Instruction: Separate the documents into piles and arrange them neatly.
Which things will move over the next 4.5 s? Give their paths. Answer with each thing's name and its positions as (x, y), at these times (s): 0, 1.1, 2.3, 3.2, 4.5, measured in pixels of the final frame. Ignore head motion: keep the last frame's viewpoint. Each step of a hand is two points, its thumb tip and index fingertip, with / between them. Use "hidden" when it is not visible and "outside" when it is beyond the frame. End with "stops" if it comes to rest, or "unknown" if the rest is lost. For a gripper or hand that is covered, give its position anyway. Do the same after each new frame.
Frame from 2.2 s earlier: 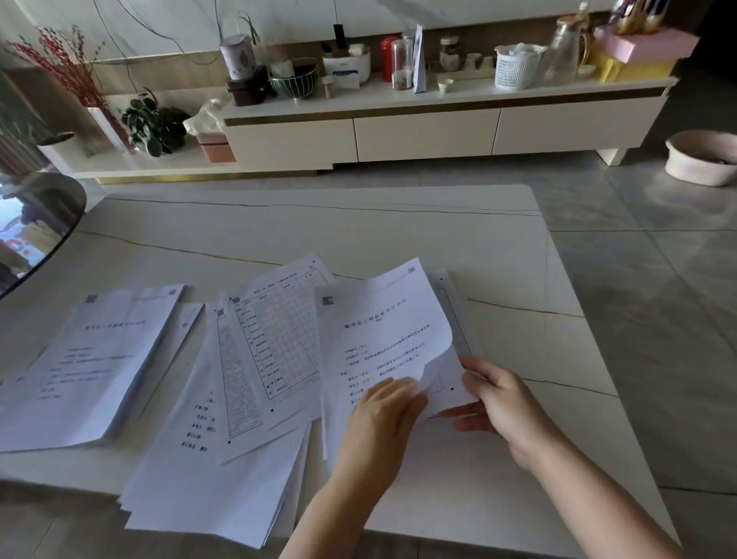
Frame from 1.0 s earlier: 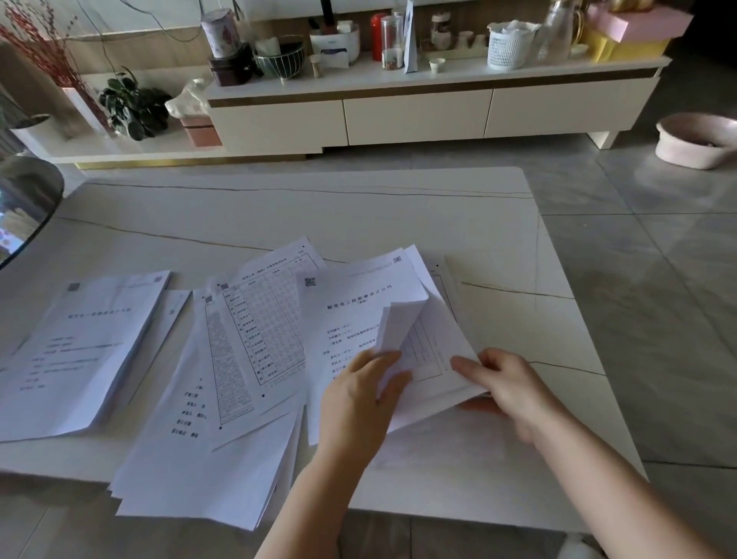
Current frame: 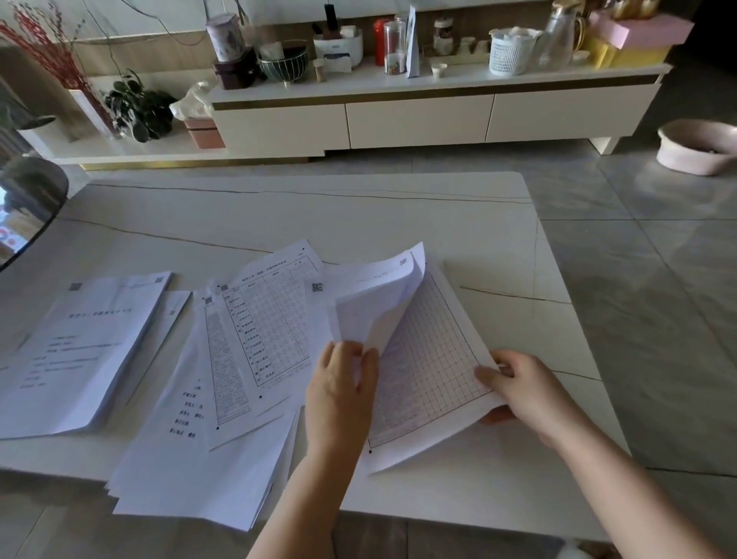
left hand: (367, 353)/(360, 362) (382, 384)/(401, 354) (431, 398)/(407, 347) (389, 372)/(399, 356) (433, 394)/(416, 365)
right hand: (478, 368)/(465, 364) (456, 373)/(456, 367) (446, 368)/(469, 367) (461, 407)/(481, 393) (448, 359)/(453, 373)

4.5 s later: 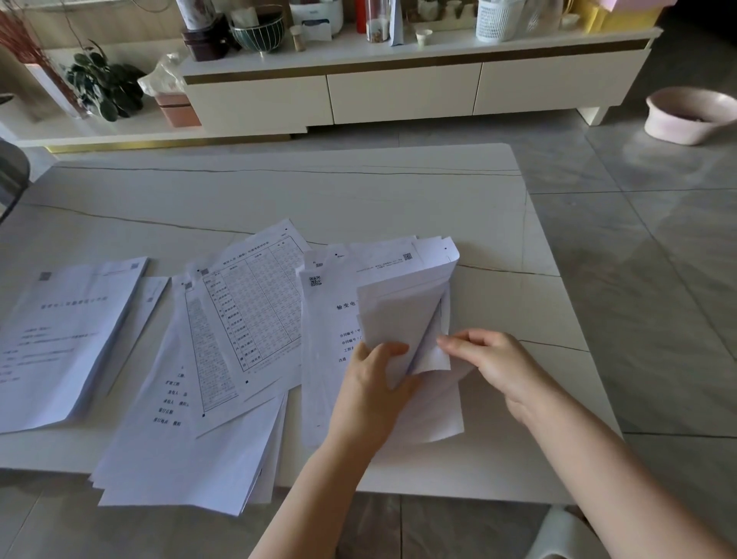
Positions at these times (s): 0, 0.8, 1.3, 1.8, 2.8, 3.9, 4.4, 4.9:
document stack with printed title page: (378, 328) (382, 328) (383, 322) (385, 329) (376, 328) (374, 307) (385, 309) (388, 318)
bordered text form sheet: hidden hidden hidden hidden hidden (538, 277) (492, 270) (530, 276)
left hand: (422, 372)/(405, 344) (360, 335)/(342, 306) (420, 352)/(399, 322) (357, 333)/(362, 301) (371, 349)/(359, 326) (329, 333)/(318, 310) (347, 345)/(342, 315) (360, 357)/(365, 344)
right hand: (436, 336)/(442, 350) (490, 340)/(485, 338) (462, 337)/(446, 321) (485, 324)/(475, 324) (441, 363)/(444, 354) (609, 322)/(599, 309) (521, 312)/(523, 299) (431, 399)/(447, 387)

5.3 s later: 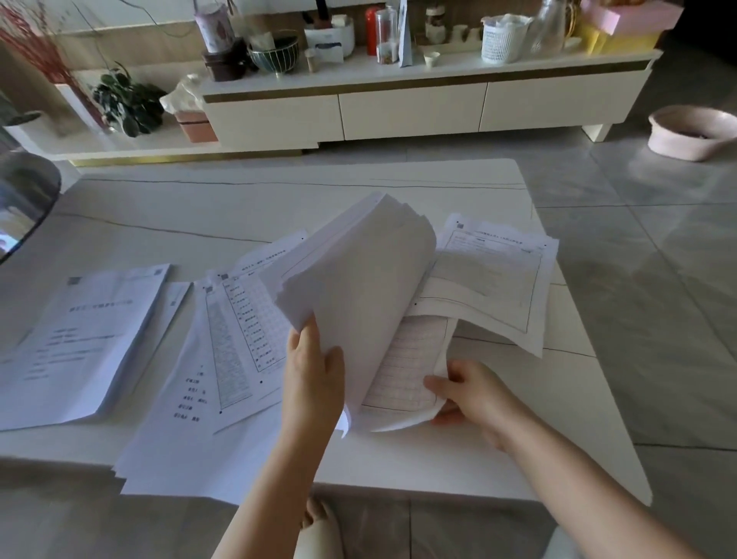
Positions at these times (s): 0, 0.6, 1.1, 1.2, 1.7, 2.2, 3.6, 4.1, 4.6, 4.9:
document stack with printed title page: (368, 313) (364, 345) (376, 353) (376, 354) (375, 364) (400, 361) (520, 296) (498, 353) (491, 358) (477, 348)
left hand: (325, 348)/(318, 322) (336, 390)/(343, 383) (389, 379)/(308, 316) (396, 380)/(311, 313) (435, 409)/(431, 400) (369, 378)/(343, 341) (462, 298)/(443, 268) (422, 355)/(371, 319) (388, 337)/(391, 331) (379, 317)/(362, 305)
right hand: (427, 380)/(418, 383) (410, 396)/(396, 353) (413, 343)/(381, 353) (423, 320)/(379, 342) (426, 323)/(413, 349) (447, 379)/(448, 361) (570, 299)/(580, 285) (537, 330)/(531, 284) (603, 342)/(563, 241) (576, 325)/(568, 263)

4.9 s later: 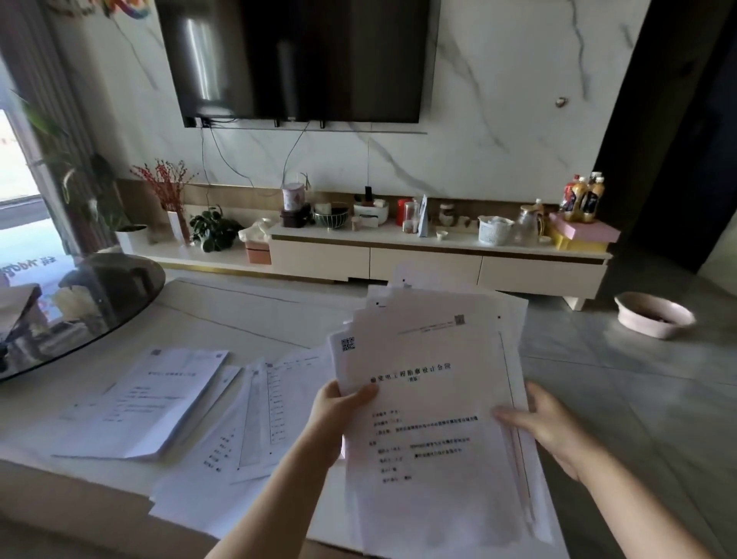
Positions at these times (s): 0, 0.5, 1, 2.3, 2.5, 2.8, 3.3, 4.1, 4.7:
document stack with printed title page: (435, 421) (421, 414) (427, 386) (424, 387) (423, 391) (422, 390) (420, 378) stops
left hand: (381, 392)/(371, 387) (375, 375)/(371, 363) (378, 354)/(373, 353) (372, 314)/(368, 325) (375, 309)/(367, 323) (372, 318)/(370, 324) (382, 360)/(376, 354) (382, 391)/(376, 384) (381, 394)/(379, 386)
right hand: (480, 405)/(493, 380) (476, 396)/(472, 373) (475, 374)/(481, 363) (479, 323)/(477, 347) (482, 331)/(486, 347) (452, 349)/(468, 338) (459, 372)/(461, 358) (458, 400)/(456, 386) (458, 404)/(457, 391)

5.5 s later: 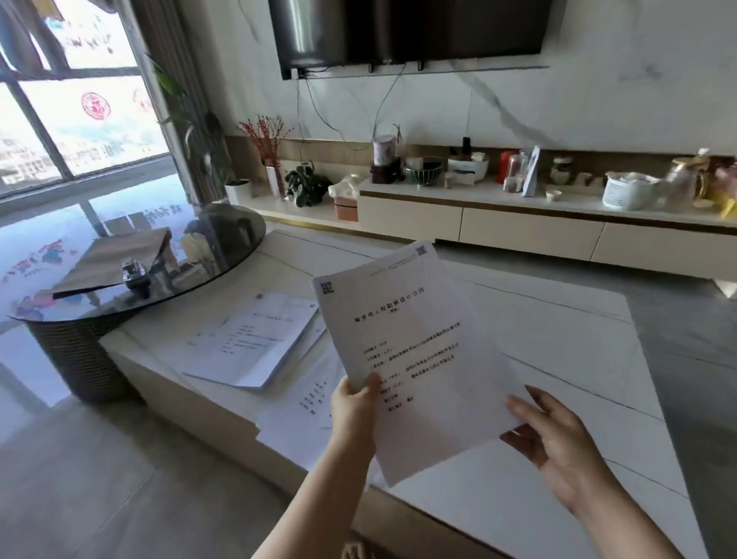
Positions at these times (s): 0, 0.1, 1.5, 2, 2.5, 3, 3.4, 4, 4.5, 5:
document stack with printed title page: (417, 360) (391, 360) (256, 335) stops
sheet with printed grid table: (332, 375) (332, 375) (332, 375) (380, 353) (393, 360) (414, 366) (458, 358) (576, 354) (581, 371) (576, 375)
sheet with dense printed text: (345, 376) (345, 376) (345, 376) (345, 376) (354, 361) (363, 369) (399, 373) (504, 377) stops
document stack with printed title page: (305, 415) (305, 415) (305, 415) (324, 424) (349, 432) (367, 430) (370, 423) (396, 410) (405, 410) (397, 414)
left hand: (376, 378)/(377, 375) (348, 382)/(350, 378) (227, 365)/(230, 358) (339, 409)/(340, 383) (371, 421)/(354, 387) (395, 431)/(365, 394) (405, 437)/(370, 395) (421, 432)/(382, 392) (430, 431)/(391, 395) (450, 486)/(424, 432)
right hand: (505, 402)/(506, 388) (456, 401)/(460, 390) (318, 340)/(318, 339) (426, 389)/(450, 379) (433, 402)/(437, 400) (456, 405)/(461, 406) (504, 392)/(509, 399) (615, 407)/(624, 411) (606, 436)/(627, 431) (516, 465)/(516, 451)

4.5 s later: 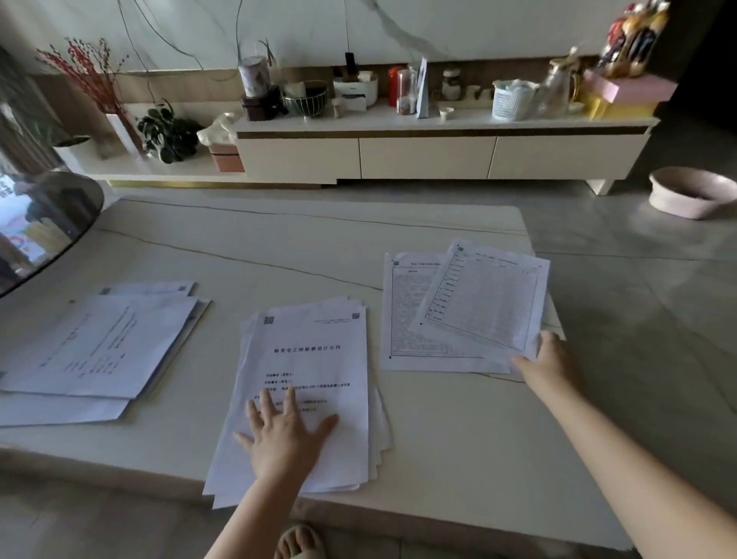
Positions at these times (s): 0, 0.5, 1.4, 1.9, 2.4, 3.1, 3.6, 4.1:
document stack with printed title page: (302, 394) (292, 402) (293, 386) (301, 378) (298, 388) (295, 368) (299, 372) (305, 369)
left hand: (336, 409)/(287, 378) (362, 468)/(329, 411) (255, 371)/(250, 382) (338, 420)/(337, 407) (254, 407)/(253, 378) (343, 415)/(327, 379) (295, 376)/(307, 347) (314, 372)/(327, 354)
right hand: (512, 359)/(530, 347) (428, 423)/(427, 406) (342, 457)/(361, 437) (362, 376)/(347, 377) (366, 452)/(382, 449) (354, 377)/(356, 383) (449, 373)/(448, 366) (500, 349)/(540, 353)

